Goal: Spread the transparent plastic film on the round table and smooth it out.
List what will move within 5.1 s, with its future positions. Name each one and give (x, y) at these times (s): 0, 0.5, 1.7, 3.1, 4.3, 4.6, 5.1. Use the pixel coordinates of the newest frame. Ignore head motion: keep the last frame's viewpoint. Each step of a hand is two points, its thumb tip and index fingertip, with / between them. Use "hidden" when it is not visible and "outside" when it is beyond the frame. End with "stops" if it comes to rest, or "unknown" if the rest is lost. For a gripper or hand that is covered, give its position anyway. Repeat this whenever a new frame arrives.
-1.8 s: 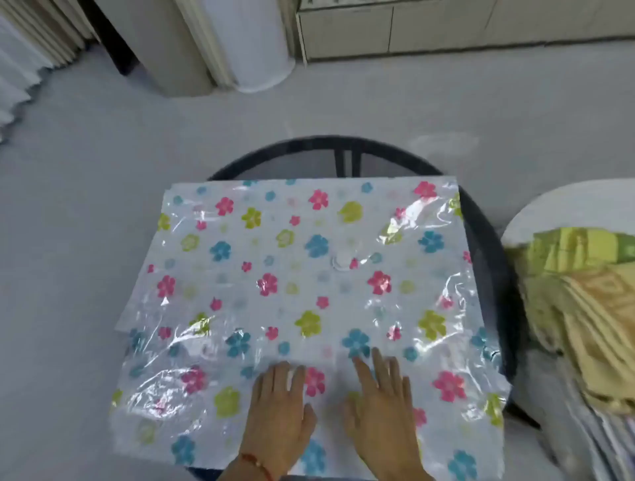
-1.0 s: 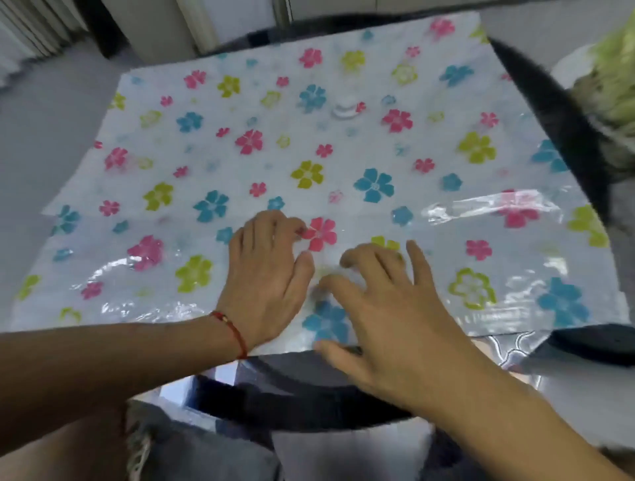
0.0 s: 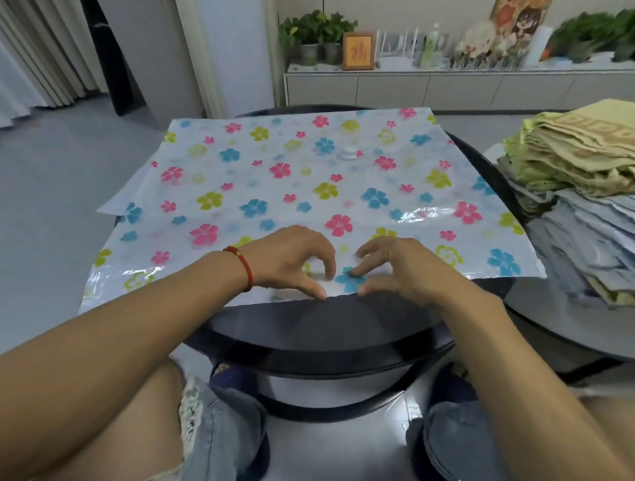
flower-print plastic bag: (310, 193) (305, 193) (304, 182) (302, 187) stops
left hand: (332, 295)/(332, 275) (345, 283)/(335, 276) (349, 249)/(345, 253) (346, 249)/(339, 253) (347, 228)/(347, 223) (340, 247)/(368, 243) (314, 228)/(351, 228)
right hand: (356, 289)/(349, 273) (367, 272)/(369, 277) (350, 243)/(343, 262) (351, 259)/(351, 271) (380, 288)/(370, 261) (385, 277)/(376, 268) (423, 278)/(397, 257)

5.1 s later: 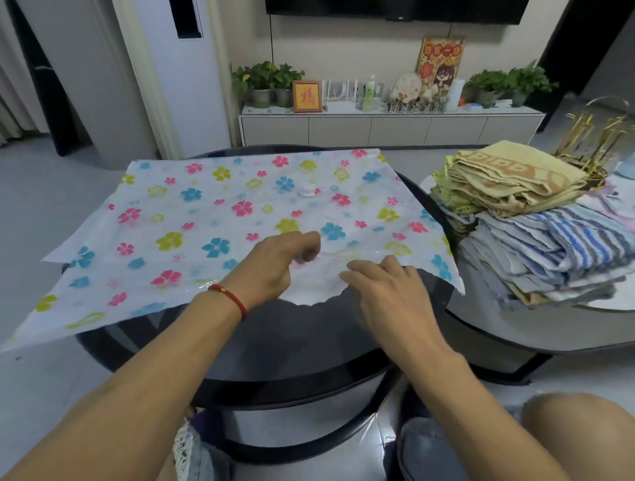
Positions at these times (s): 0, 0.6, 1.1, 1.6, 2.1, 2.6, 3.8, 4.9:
flower-print plastic bag: (258, 224) (254, 234) (250, 235) (247, 242) (275, 246) (278, 241) (286, 248) (244, 256)
left hand: (272, 261)/(306, 259) (327, 256)/(327, 215) (330, 281)/(327, 224) (321, 286)/(327, 239) (231, 273)/(261, 253) (211, 287)/(256, 250) (111, 306)/(156, 232) (312, 230)/(318, 192)
right hand: (373, 299)/(349, 282) (384, 306)/(377, 262) (405, 285)/(413, 254) (411, 285)/(427, 254) (324, 315)/(318, 326) (272, 328)/(263, 333) (194, 386)/(178, 390) (313, 296)/(315, 265)

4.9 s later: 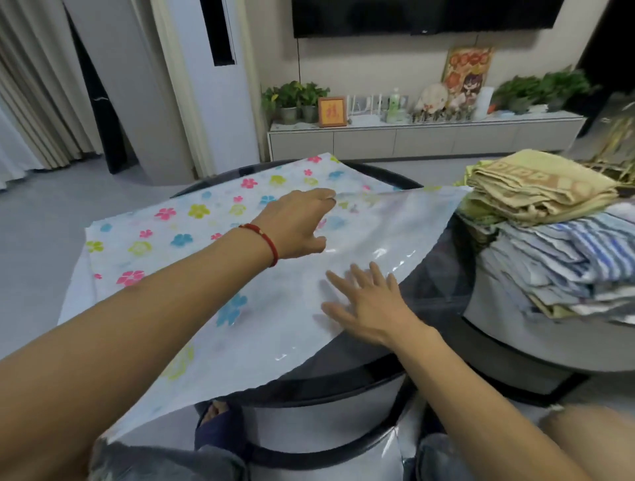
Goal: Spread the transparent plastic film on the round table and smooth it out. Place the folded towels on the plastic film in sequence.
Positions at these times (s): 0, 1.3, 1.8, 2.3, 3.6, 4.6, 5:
flower-print plastic bag: (263, 263) (290, 235) (271, 243) (282, 223) (279, 250) (269, 242) (267, 246)
yellow towel with orange lettering: (543, 185) (532, 176) (351, 218) (339, 185) (342, 195) stops
yellow towel with orange lettering: hidden (544, 170) (544, 170) (544, 170) (526, 193) (269, 228) (270, 226)
left hand: (325, 239)/(331, 203) (360, 209)/(350, 160) (331, 202)/(343, 137) (334, 205)/(356, 142) (317, 225)/(322, 194) (294, 212)/(312, 140) (295, 223)/(313, 151)
right hand: (327, 302)/(330, 273) (542, 165)/(526, 147) (368, 199)/(356, 195) (336, 204)/(338, 191) (516, 177)/(497, 172) (260, 241)/(269, 227) (266, 236)/(266, 231)

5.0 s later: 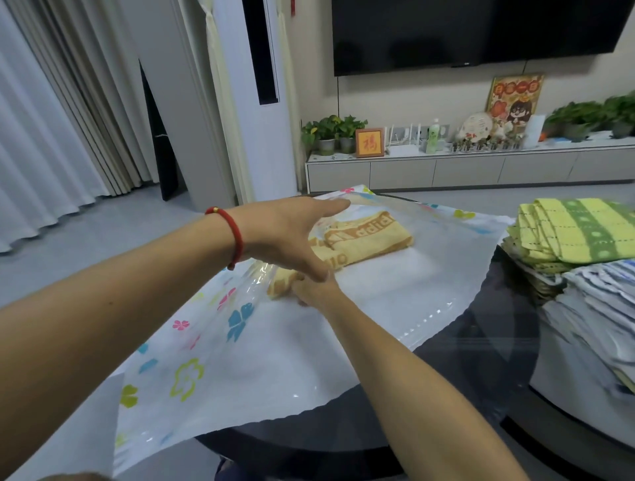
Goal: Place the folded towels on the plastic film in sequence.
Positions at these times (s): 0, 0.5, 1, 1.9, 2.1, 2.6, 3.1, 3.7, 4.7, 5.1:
flower-print plastic bag: (298, 298) (297, 296) (319, 293) (296, 293) (295, 286) (302, 275) (316, 285) (295, 311) (287, 283) (296, 297)
blue and gray striped towel: (605, 290) (605, 290) outside (399, 316) (340, 240) (355, 228) stops
white towel with red, blue and brown stripes: hidden hidden hidden outside outside outside outside outside (286, 269) (302, 265)
left hand: (329, 275)/(351, 196) (347, 274)/(361, 195) (382, 276)/(393, 209) (330, 270)/(356, 185) (328, 263)/(349, 166) (341, 255)/(361, 164) (387, 267)/(396, 192) (331, 323)/(335, 254) (303, 269)/(319, 173) (334, 293)/(351, 205)
right hand: (298, 277)/(299, 270) (383, 302)/(367, 297) outside (404, 279)/(382, 271) (357, 227)/(350, 209) (395, 256)/(384, 252) outside outside/(617, 305) (298, 259)/(304, 245) (420, 291)/(407, 291)

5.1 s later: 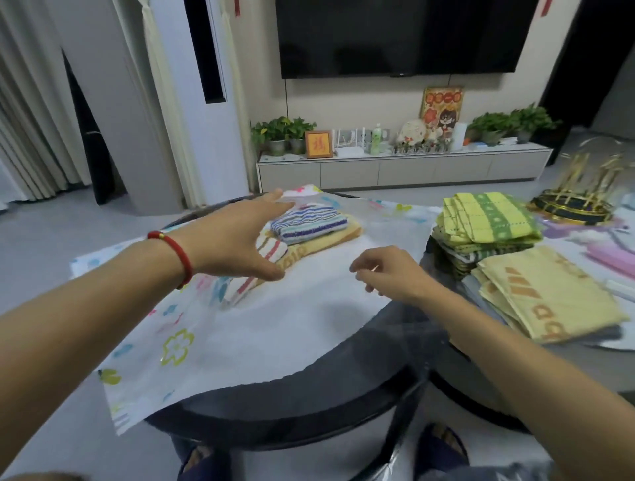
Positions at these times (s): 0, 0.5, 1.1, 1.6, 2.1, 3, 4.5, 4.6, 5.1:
flower-print plastic bag: (253, 283) (267, 286) (258, 287) (242, 263) (256, 279) (260, 285) (256, 284) (255, 284) (262, 292)
yellow towel with orange lettering: (546, 293) (538, 294) (420, 328) (206, 233) (191, 282) (173, 285) stops
light gray towel: hidden hidden (448, 308) (448, 308) (448, 308) (531, 298) (343, 247) (336, 245) (356, 248)
left hand: (287, 275)/(299, 199) (313, 288)/(327, 231) (249, 327)/(257, 237) (194, 306)/(219, 184) (216, 319)/(232, 210) (329, 297)/(338, 246) (308, 280)/(330, 207) (308, 277)/(329, 206) (341, 278)/(343, 233)
right hand: (363, 273)/(352, 274) (571, 286)/(559, 271) (435, 288)/(404, 265) (190, 260)/(185, 225) (236, 297)/(217, 282) (541, 285)/(528, 271) (338, 249)/(363, 244) (331, 249)/(355, 237) (484, 227)/(484, 223)

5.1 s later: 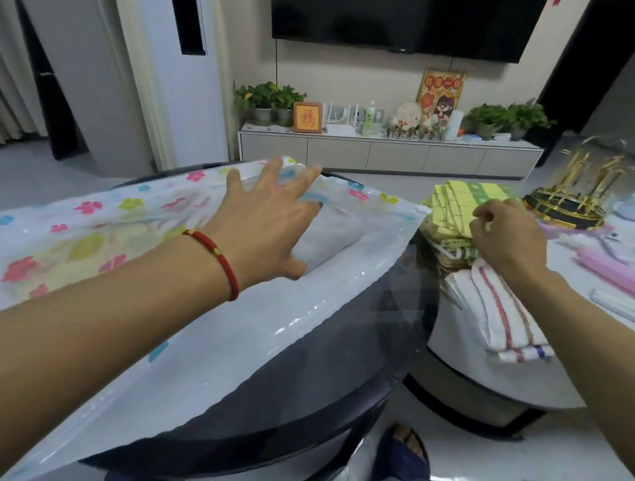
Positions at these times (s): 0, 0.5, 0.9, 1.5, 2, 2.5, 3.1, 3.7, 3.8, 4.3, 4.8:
flower-print plastic bag: (198, 278) (236, 254) (200, 266) (182, 268) (220, 265) (219, 269) (183, 287) (192, 284) (180, 279) (220, 268) (211, 269)
green and yellow patterned towel: (471, 206) (474, 209) (479, 214) (304, 211) (318, 216) stops
white towel with red, blue and brown stripes: (496, 312) (496, 312) (496, 312) (496, 312) (511, 306) (507, 309) (289, 286) (235, 299) stops
white towel with pastel stripes: hidden hidden hidden hidden hidden outside outside outside outside (516, 323) (519, 322)
left hand: (303, 267)/(312, 212) (328, 253)/(336, 194) (305, 237)/(322, 146) (291, 213)/(319, 118) (320, 268)/(342, 212) (283, 307)/(298, 240) (242, 247)/(267, 139) (255, 264)/(286, 173) (271, 268)/(298, 192) (327, 289)/(360, 240) (298, 286)/(304, 246)
right hand: (479, 220)/(478, 216) (491, 216)/(500, 190) (494, 195)/(469, 179) (344, 229)/(339, 220) (522, 307)/(539, 298) (524, 304)/(567, 285) (315, 250)/(295, 221) (279, 301)/(267, 274) (316, 293)/(303, 277) (521, 318)/(521, 312) (504, 307)/(516, 284)

